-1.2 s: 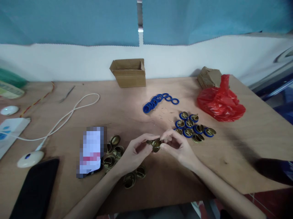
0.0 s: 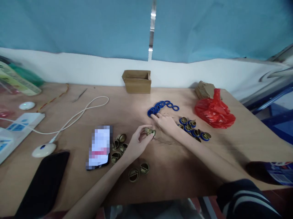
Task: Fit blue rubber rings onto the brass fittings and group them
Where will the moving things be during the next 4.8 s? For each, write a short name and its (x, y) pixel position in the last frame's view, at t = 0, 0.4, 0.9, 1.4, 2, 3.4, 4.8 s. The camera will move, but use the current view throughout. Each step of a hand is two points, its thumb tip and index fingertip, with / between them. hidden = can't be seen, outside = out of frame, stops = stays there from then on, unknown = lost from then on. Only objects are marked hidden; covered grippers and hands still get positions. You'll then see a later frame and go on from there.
brass fitting: (150, 132) (150, 133) (156, 137) (157, 139) (157, 140) (156, 137) (151, 136)
blue rubber ring: (151, 113) (153, 109) (156, 137) (157, 137) (157, 137) (157, 135) (151, 135)
left hand: (153, 133)/(152, 128) (155, 138)/(153, 130) (158, 141)/(157, 131) (157, 138)/(159, 133) (154, 137)/(158, 130) (156, 139)/(157, 130) (156, 137)/(154, 128)
right hand: (159, 121)/(153, 116) (157, 112)/(155, 111) (160, 134)/(159, 135) (162, 136)/(161, 135) (162, 137)/(157, 135) (162, 135)/(158, 133) (158, 140)/(154, 137)

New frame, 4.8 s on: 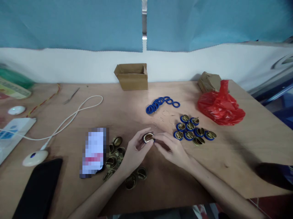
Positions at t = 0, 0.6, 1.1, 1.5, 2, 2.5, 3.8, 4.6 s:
brass fitting: (148, 138) (140, 133) (141, 134) (147, 139) (150, 146) (158, 147) (173, 142) (173, 142)
blue rubber ring: (149, 137) (140, 133) (142, 134) (147, 140) (153, 146) (160, 147) (172, 144) (172, 144)
brass fitting: (118, 142) (118, 142) (118, 142) (118, 142) (118, 142) (118, 142) (123, 135) (142, 136)
blue rubber ring: hidden hidden hidden hidden (150, 110) (150, 110) (151, 111) (161, 132)
left hand: (153, 140)/(151, 129) (138, 131)/(136, 126) (139, 131)/(137, 126) (154, 146)/(142, 132) (160, 153)/(153, 140) (162, 152)/(162, 145) (121, 132)/(123, 134) (138, 129)/(141, 129)
right hand: (156, 144)/(152, 140) (158, 127)/(153, 123) (157, 128)/(155, 126) (157, 130)/(154, 132) (166, 131)/(165, 133) (189, 120)/(188, 121) (158, 115)/(154, 110) (164, 126)/(162, 128)

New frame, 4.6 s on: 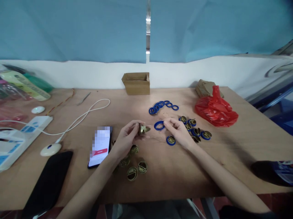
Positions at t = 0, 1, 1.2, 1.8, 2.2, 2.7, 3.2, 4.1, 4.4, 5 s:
brass fitting: (143, 130) (155, 142) (156, 140) (157, 138) (157, 139) (158, 141) (157, 140) (158, 142) (157, 137) (159, 138)
blue rubber ring: (159, 125) (154, 141) (155, 137) (156, 135) (156, 135) (158, 136) (157, 135) (157, 136) (157, 133) (158, 136)
left hand: (140, 123)/(143, 125) (152, 133)/(158, 135) (157, 138)/(160, 134) (153, 137)/(159, 130) (152, 136)/(159, 131) (156, 138)/(160, 135) (154, 137)/(159, 134) (154, 139)/(158, 139) (153, 136)/(156, 135) (158, 139)/(159, 133)
right hand: (162, 122)/(161, 125) (158, 140)/(158, 143) (159, 138)/(159, 140) (163, 135)/(163, 128) (162, 136)/(160, 127) (164, 137)/(161, 130) (164, 138)/(162, 133) stops

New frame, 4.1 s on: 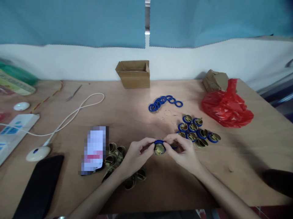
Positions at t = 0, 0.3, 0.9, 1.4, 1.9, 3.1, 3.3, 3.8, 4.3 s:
brass fitting: (159, 148) (159, 144) (160, 145) (159, 144) (160, 145) (157, 142) (157, 144) stops
left hand: (155, 145)/(160, 144) (153, 142)/(157, 139) (159, 146)/(161, 138) (159, 145)/(161, 136) (155, 143)/(162, 141) (159, 150)/(155, 137) (160, 152)/(157, 138) stops
right hand: (166, 143)/(165, 143) (165, 143)/(164, 140) (165, 143)/(166, 140) (164, 145)/(165, 139) (165, 143)/(166, 140) (170, 137)/(170, 140) (169, 136)/(170, 138) (164, 142)/(165, 142) (165, 140)/(167, 145)

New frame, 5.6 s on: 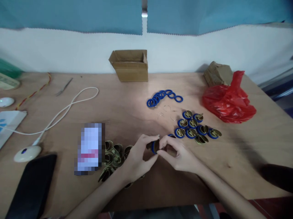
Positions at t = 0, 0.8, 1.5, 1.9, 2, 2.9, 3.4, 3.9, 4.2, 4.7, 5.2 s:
brass fitting: (156, 147) (158, 146) (157, 147) (158, 151) (157, 150) (158, 142) (170, 128) stops
blue rubber ring: (153, 147) (159, 145) (154, 149) (157, 151) (157, 151) (156, 142) (169, 128) stops
brass fitting: (141, 175) (141, 175) (141, 175) (141, 175) (141, 175) (141, 175) (141, 175) (141, 175) (141, 175) (142, 171) (153, 146)
blue rubber ring: (151, 103) (151, 103) (151, 103) (151, 103) (151, 103) (151, 103) (151, 103) (151, 103) (151, 104) (152, 118) (158, 155)
left hand: (156, 151)/(158, 139) (152, 151)/(161, 147) (156, 153)/(158, 143) (160, 157)/(158, 142) (161, 158)/(158, 142) (157, 149)/(158, 135) (155, 149)/(158, 150) (153, 147)/(156, 149) (148, 142)/(150, 142) (141, 171)/(142, 167) (154, 153)/(151, 148)
right hand: (159, 150)/(162, 152) (159, 153)/(159, 160) (157, 153)/(162, 148) (161, 146)/(164, 147) (161, 146)/(165, 146) (164, 143)/(162, 145) (174, 126)/(173, 129) (170, 121)/(166, 117) (156, 106)/(152, 105) (156, 113)/(156, 115) (159, 144)/(159, 146)

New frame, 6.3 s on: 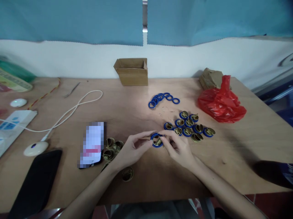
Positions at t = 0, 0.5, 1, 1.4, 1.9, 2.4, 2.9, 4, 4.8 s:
brass fitting: (157, 142) (155, 138) (156, 141) (155, 140) (155, 138) (154, 139) (150, 135) (152, 135) (149, 135)
blue rubber ring: (157, 140) (154, 137) (155, 139) (155, 140) (154, 135) (153, 137) (151, 136) (152, 134) (150, 138)
left hand: (154, 142)/(158, 132) (152, 141)/(155, 130) (152, 141)/(155, 130) (153, 141)/(153, 133) (153, 141)/(154, 131) (151, 137)/(156, 135) (152, 137)/(154, 132) (152, 137)/(157, 131) (153, 140)/(153, 133)
right hand: (162, 138)/(158, 135) (161, 138)/(155, 131) (162, 139)/(156, 135) (160, 138)/(155, 135) (159, 141)/(155, 133) (159, 136)/(155, 139) (157, 140)/(152, 138) (156, 139)/(155, 132) (155, 144)/(153, 137)

